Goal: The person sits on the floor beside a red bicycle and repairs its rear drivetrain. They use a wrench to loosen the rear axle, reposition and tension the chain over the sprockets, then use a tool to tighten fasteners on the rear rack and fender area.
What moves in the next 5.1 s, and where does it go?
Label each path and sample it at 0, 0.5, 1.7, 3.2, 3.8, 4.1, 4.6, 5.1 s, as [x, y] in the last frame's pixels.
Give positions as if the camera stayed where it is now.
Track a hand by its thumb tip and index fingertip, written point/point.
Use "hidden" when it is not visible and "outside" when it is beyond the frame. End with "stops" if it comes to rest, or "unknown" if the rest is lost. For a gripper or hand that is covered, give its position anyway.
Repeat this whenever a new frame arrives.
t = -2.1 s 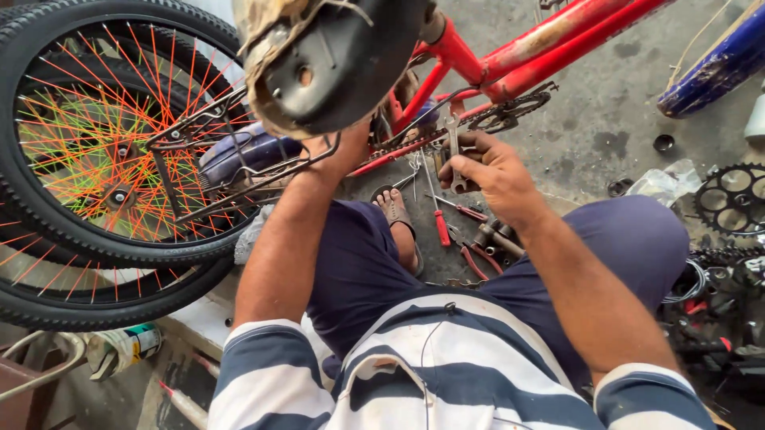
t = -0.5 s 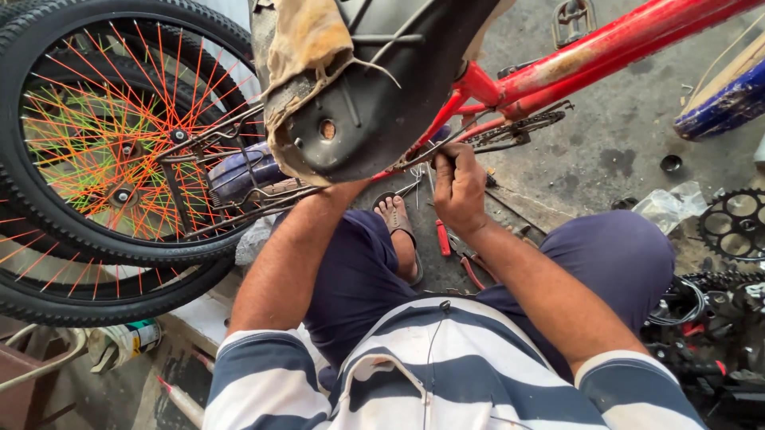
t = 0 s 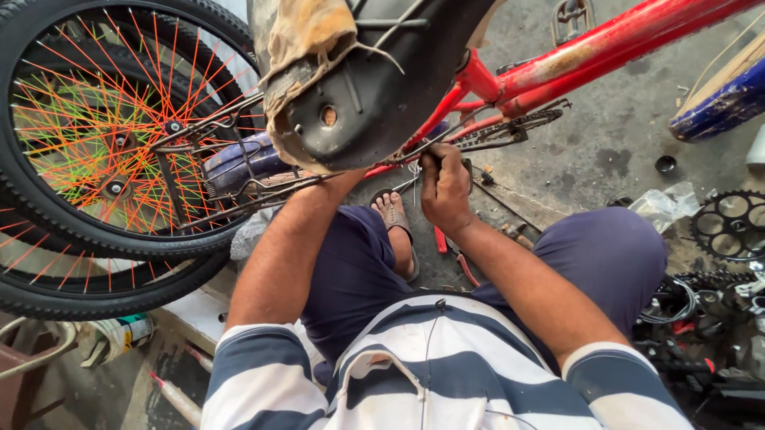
small steel wrench: [428, 148] [469, 116] [441, 147] [465, 117] [467, 110] [470, 139] [460, 153] [426, 151]
red bicycle: [500, 93] [499, 91] [500, 90] [502, 87] [501, 85] [496, 90] [480, 94] [476, 97]
left hand: [398, 115]/[392, 74] [407, 107]/[404, 69] [387, 123]/[386, 97] [386, 110]/[389, 89] [384, 117]/[391, 91] [377, 121]/[387, 91] [351, 128]/[368, 95] [357, 144]/[373, 76]
right hand: [431, 152]/[433, 146] [461, 115]/[450, 115] [448, 155]/[442, 148] [475, 114]/[465, 115] [469, 114]/[456, 115] [492, 147]/[491, 130] [477, 170]/[465, 135] [440, 165]/[444, 157]

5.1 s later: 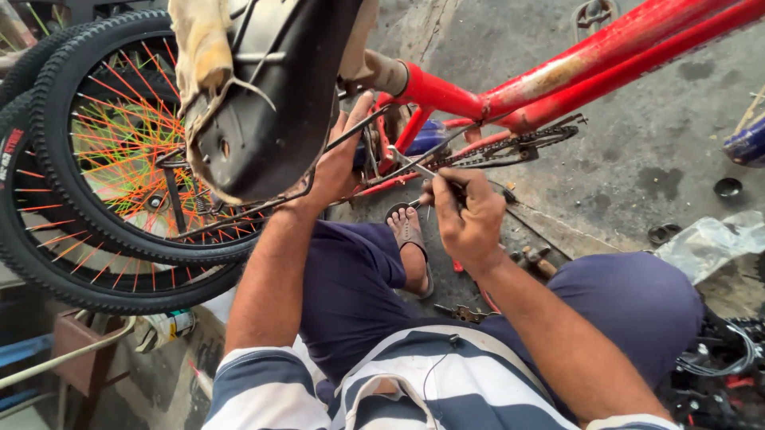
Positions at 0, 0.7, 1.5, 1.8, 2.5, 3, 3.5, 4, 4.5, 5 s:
small steel wrench: [423, 171] [423, 171] [422, 185] [428, 180] [429, 178] [436, 171] [425, 182] [450, 135] [423, 178] [438, 145]
red bicycle: [483, 109] [488, 116] [490, 116] [491, 116] [493, 114] [498, 114] stops
left hand: [355, 162]/[365, 92] [364, 176]/[363, 129] [364, 170]/[359, 132] [366, 167]/[359, 130] [361, 158]/[350, 122] [356, 151]/[336, 120] [351, 146]/[336, 113] [362, 147]/[354, 109] [359, 143]/[354, 111] [370, 143]/[366, 113]
right hand: [439, 186]/[443, 177] [430, 182]/[436, 172] [431, 197]/[430, 183] [438, 197]/[441, 184] [431, 186]/[429, 174] [443, 183]/[442, 172] [427, 193]/[429, 178] [449, 143]/[442, 148] [426, 190]/[428, 175] [457, 142]/[449, 149]

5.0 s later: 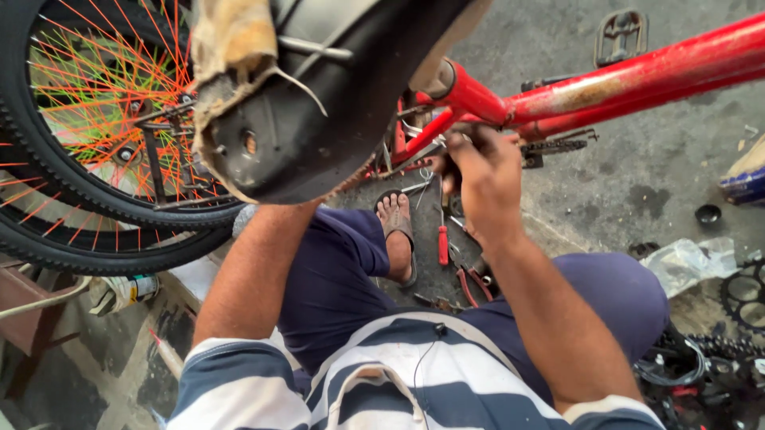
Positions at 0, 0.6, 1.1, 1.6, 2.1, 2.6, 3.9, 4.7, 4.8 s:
small steel wrench: [440, 140] [423, 165] [436, 165] hidden hidden hidden hidden [426, 171] [425, 171]
left hand: [369, 127]/[368, 94] [354, 123]/[356, 87] [350, 126]/[346, 90] [350, 126]/[345, 92] [371, 125]/[370, 90] [372, 131]/[371, 97] [386, 134]/[390, 103] stops
right hand: [460, 139]/[451, 145] [424, 174]/[423, 164] [441, 177]/[436, 161] [420, 179]/[422, 168] [442, 173]/[438, 167] [422, 172]/[424, 169] [462, 162]/[455, 163] [424, 185]/[426, 170] [423, 185]/[424, 169]

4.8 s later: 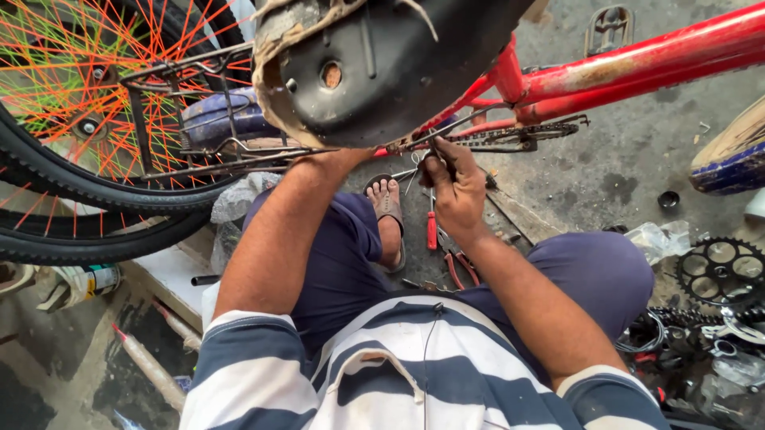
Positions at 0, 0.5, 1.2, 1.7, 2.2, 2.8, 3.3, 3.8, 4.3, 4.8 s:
small steel wrench: [434, 146] [458, 129] [457, 130] [457, 131] [466, 119] [462, 120] [424, 146] [466, 114] [470, 108] [445, 132]
left hand: [395, 101]/[402, 73] [397, 101]/[406, 74] [403, 104]/[412, 82] [379, 106]/[391, 89] [396, 164]/[398, 112] [409, 166]/[399, 104] [407, 159]/[400, 88] [417, 161]/[406, 91] [416, 164]/[409, 104] [421, 164]/[415, 108]
right hand: [432, 160]/[432, 143] [460, 134]/[454, 130] [442, 151]/[442, 136] [463, 142]/[460, 124] [472, 118]/[465, 116] [459, 123]/[454, 126] [423, 161]/[429, 135] [477, 108]/[469, 117] [474, 107]/[464, 115] [451, 146]/[450, 131]

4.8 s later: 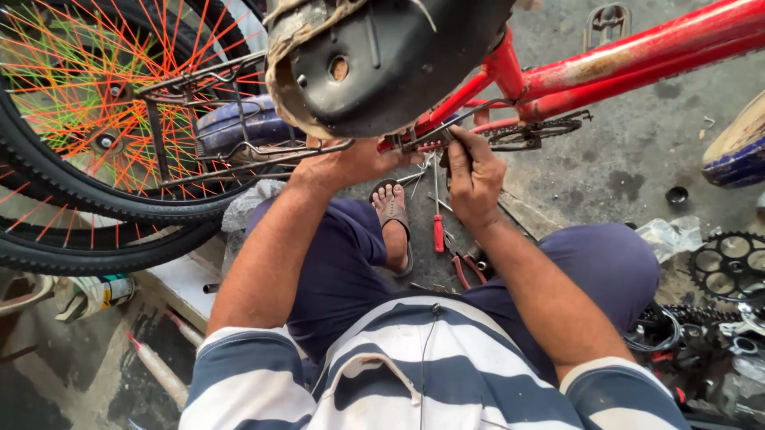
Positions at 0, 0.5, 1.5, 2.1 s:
small steel wrench: [446, 134] [471, 112] hidden hidden
red bicycle: [521, 87] [522, 84] [520, 111] [504, 92]
left hand: [422, 164]/[415, 110] [425, 163]/[417, 96] [420, 155]/[398, 94] [426, 167]/[410, 92]
right hand: [453, 147]/[451, 132] [481, 110]/[477, 115] [474, 190]/[470, 190] [433, 241]/[431, 233]

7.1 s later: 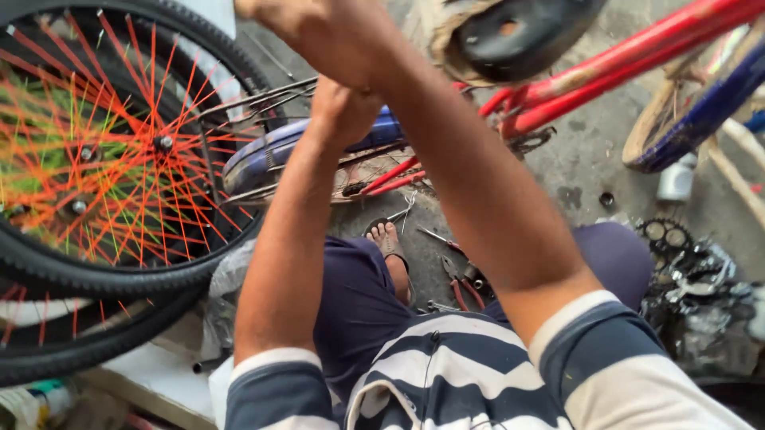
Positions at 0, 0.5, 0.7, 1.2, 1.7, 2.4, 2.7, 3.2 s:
red-handled screwdriver: hidden [360, 62] [344, 68] [325, 73] [320, 72] [316, 72] [325, 73] [340, 75]
red bicycle: [516, 98] [529, 100] [526, 103] [526, 105] stops
left hand: [399, 82]/[396, 67] [400, 92]/[395, 84] [392, 89]/[387, 81] [376, 93]/[371, 84] [368, 88]/[364, 80] [362, 96]/[358, 87] [360, 89]/[356, 80] [371, 81]/[368, 72]
right hand: [255, 15]/[264, 21] [214, 9]/outside [184, 16]/[219, 14] [151, 6]/[175, 1] [151, 10]/[175, 4] [132, 4]/outside [171, 42]/[177, 29] [193, 29]/[205, 16]

